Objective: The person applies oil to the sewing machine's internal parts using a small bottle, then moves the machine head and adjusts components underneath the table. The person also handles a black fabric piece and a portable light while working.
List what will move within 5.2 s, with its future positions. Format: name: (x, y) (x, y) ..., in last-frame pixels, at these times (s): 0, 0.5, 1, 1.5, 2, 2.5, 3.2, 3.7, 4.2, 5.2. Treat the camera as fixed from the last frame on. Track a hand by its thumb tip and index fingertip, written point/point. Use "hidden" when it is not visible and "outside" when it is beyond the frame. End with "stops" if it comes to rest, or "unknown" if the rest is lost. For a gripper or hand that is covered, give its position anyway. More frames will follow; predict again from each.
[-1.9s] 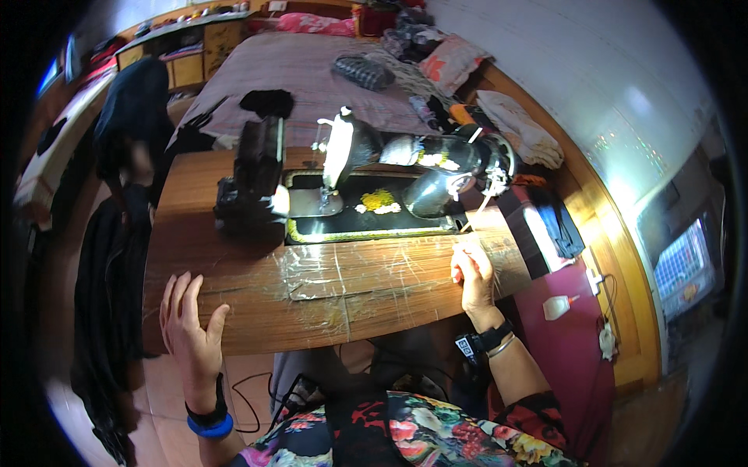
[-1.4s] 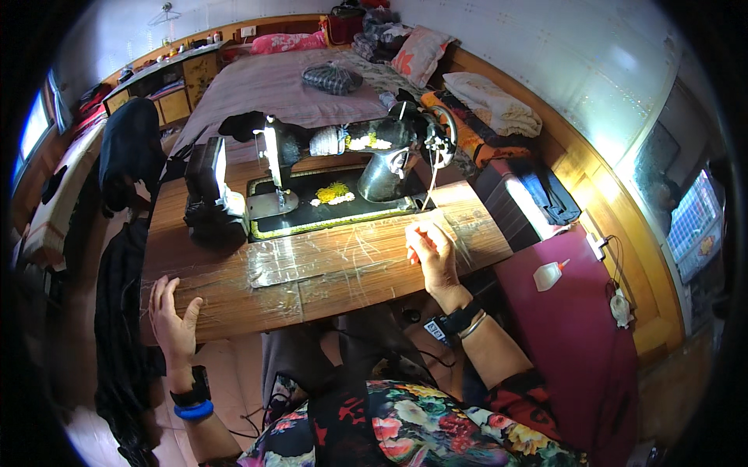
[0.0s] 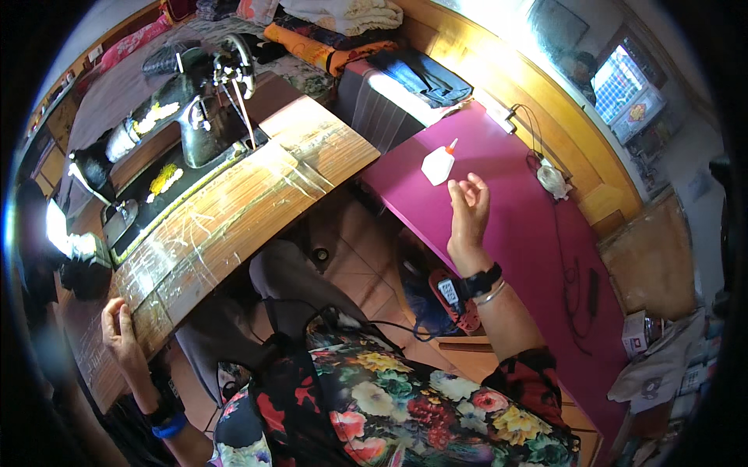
small oil bottle with red nozzle: (438, 165) (455, 164) (233, 239) (214, 252) (218, 262) (215, 262) (231, 345) (264, 350) (281, 352) (287, 354)
black portable work light: (64, 248) (64, 248) (64, 248) (64, 248) (64, 248) (64, 248) (64, 248) (64, 248) (66, 253) (69, 263)
left hand: (122, 308)/(123, 302) (134, 300)/(130, 298) (105, 332)/(102, 337) (103, 338)/(99, 340) (100, 345)/(97, 343) (101, 350)/(100, 348) (101, 345)/(98, 344) (109, 342)/(102, 334) (116, 344)/(109, 334) (83, 279)/(55, 236)
right hand: (448, 182)/(464, 174) (453, 163)/(456, 156) (252, 247)/(245, 226) (226, 263)/(221, 251) (228, 275)/(222, 260) (226, 277)/(216, 261) (246, 343)/(228, 342) (254, 338)/(247, 336) (295, 352)/(289, 348) (291, 354)/(290, 350)

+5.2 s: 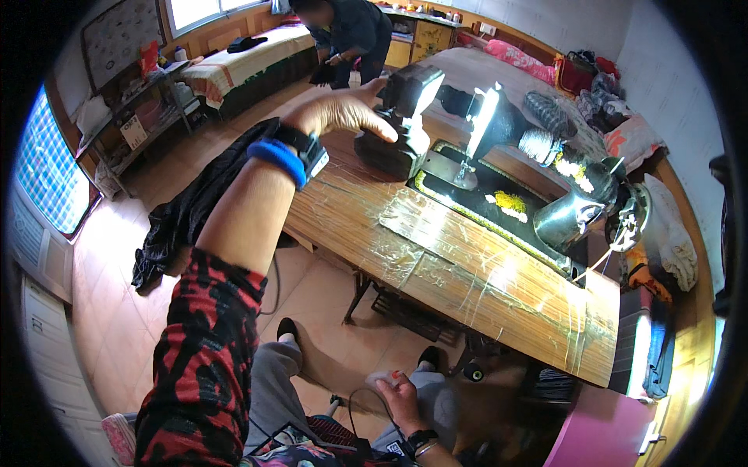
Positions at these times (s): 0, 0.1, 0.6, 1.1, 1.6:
small oil bottle with red nozzle: (383, 379) (385, 380) (390, 375) (396, 381) (409, 390)
black portable work light: (400, 121) (398, 123) (336, 179) (237, 289) (324, 315)
left hand: (395, 146)/(408, 91) (392, 150)/(410, 116) (338, 164)/(351, 144) (241, 329)/(239, 298) (308, 319)/(312, 309)
right hand: (380, 381)/(382, 378) (382, 381)/(385, 378) (386, 377)/(387, 374) (391, 384)/(393, 378) (404, 392)/(405, 387)

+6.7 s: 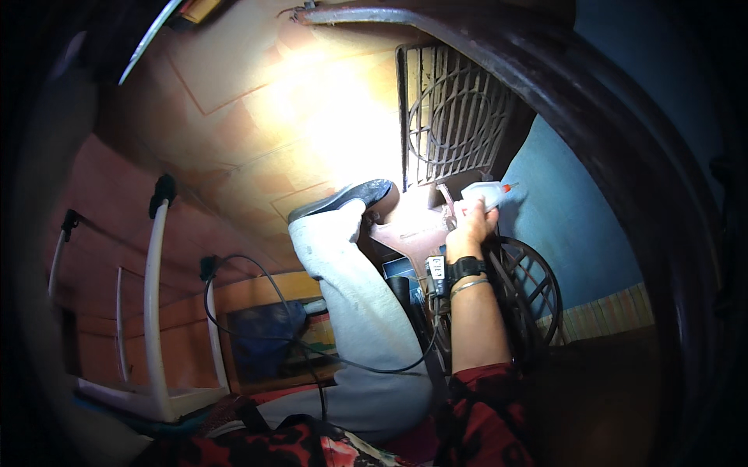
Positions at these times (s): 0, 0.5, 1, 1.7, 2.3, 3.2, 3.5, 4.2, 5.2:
small oil bottle with red nozzle: (485, 195) (417, 192) (336, 447) (345, 436) (421, 424) (418, 416) (406, 409) (418, 417) (420, 410)
right hand: (479, 197)/(485, 198) (406, 203)/(410, 194) (322, 459)/(347, 429) (349, 445)/(345, 425) (413, 434)/(424, 416) (410, 425)/(420, 409) (404, 418)/(412, 404) (416, 425)/(423, 411) (412, 420)/(422, 403)

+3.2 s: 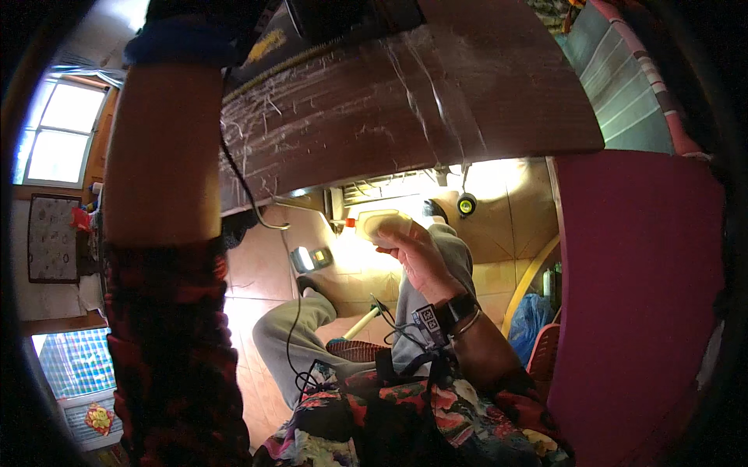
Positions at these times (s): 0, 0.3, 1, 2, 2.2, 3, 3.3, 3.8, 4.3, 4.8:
small oil bottle with red nozzle: (381, 224) (380, 231) (373, 225) (387, 221) (384, 224) (268, 308) (249, 308) (297, 302) (293, 285) (294, 278)
right hand: (384, 232)/(377, 222) (381, 234)/(373, 227) (376, 228)/(368, 222) (389, 229)/(383, 219) (388, 231)/(380, 216) (437, 218)/(439, 204) (471, 178)/(482, 156) (461, 163)/(467, 160) (476, 168)/(494, 149) (401, 232)/(394, 231)

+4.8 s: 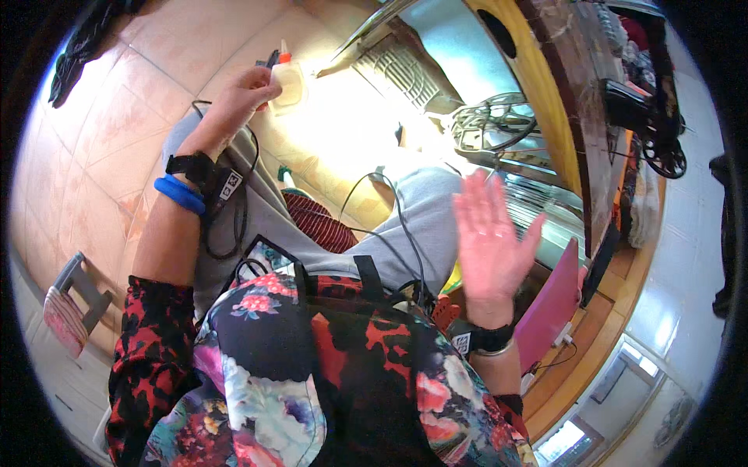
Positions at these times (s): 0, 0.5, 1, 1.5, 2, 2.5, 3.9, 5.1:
small oil bottle with red nozzle: (286, 84) (284, 77) (306, 108) (306, 113) (306, 115) (297, 79) outside (228, 50)
stool with striped cushion: (318, 222) (318, 222) (318, 222) (318, 222) (318, 222) (327, 223) (332, 165) (332, 165)
left hand: (280, 87)/(280, 87) (277, 84)/(276, 87) (294, 111)/(297, 101) (297, 115)/(297, 104) (301, 111)/(300, 102) (286, 78)/(285, 76) (179, 5)/outside (199, 62)/(202, 40)
right hand: (540, 217)/(494, 184) (462, 164)/(410, 155) (318, 137)/(332, 113) (309, 107)/(310, 90) (305, 102)/(312, 97) (323, 199)/(316, 210) (507, 113)/(498, 101) (606, 177)/(605, 172)

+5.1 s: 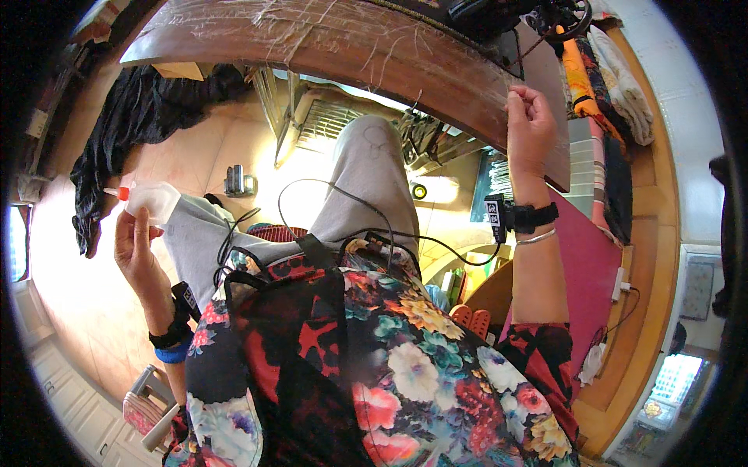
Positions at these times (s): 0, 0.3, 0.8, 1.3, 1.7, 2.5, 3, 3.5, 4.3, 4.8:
small oil bottle with red nozzle: (151, 202) (151, 203) (152, 202) (150, 204) (151, 204) outside outside outside outside outside
left hand: (140, 214)/(139, 202) (140, 215)/(140, 203) (141, 213)/(141, 201) (142, 217)/(142, 205) (141, 215)/(140, 204) (214, 1)/(215, 1) outside/(187, 4) outside outside outside
right hand: (512, 94)/(511, 90) (512, 95)/(512, 91) (513, 96)/(512, 92) (514, 96)/(513, 92) (513, 95)/(512, 92) (407, 193)/(414, 185) (395, 175)/(423, 161) (387, 170)/(416, 163) (428, 166)/(446, 160) (421, 165)/(430, 162)

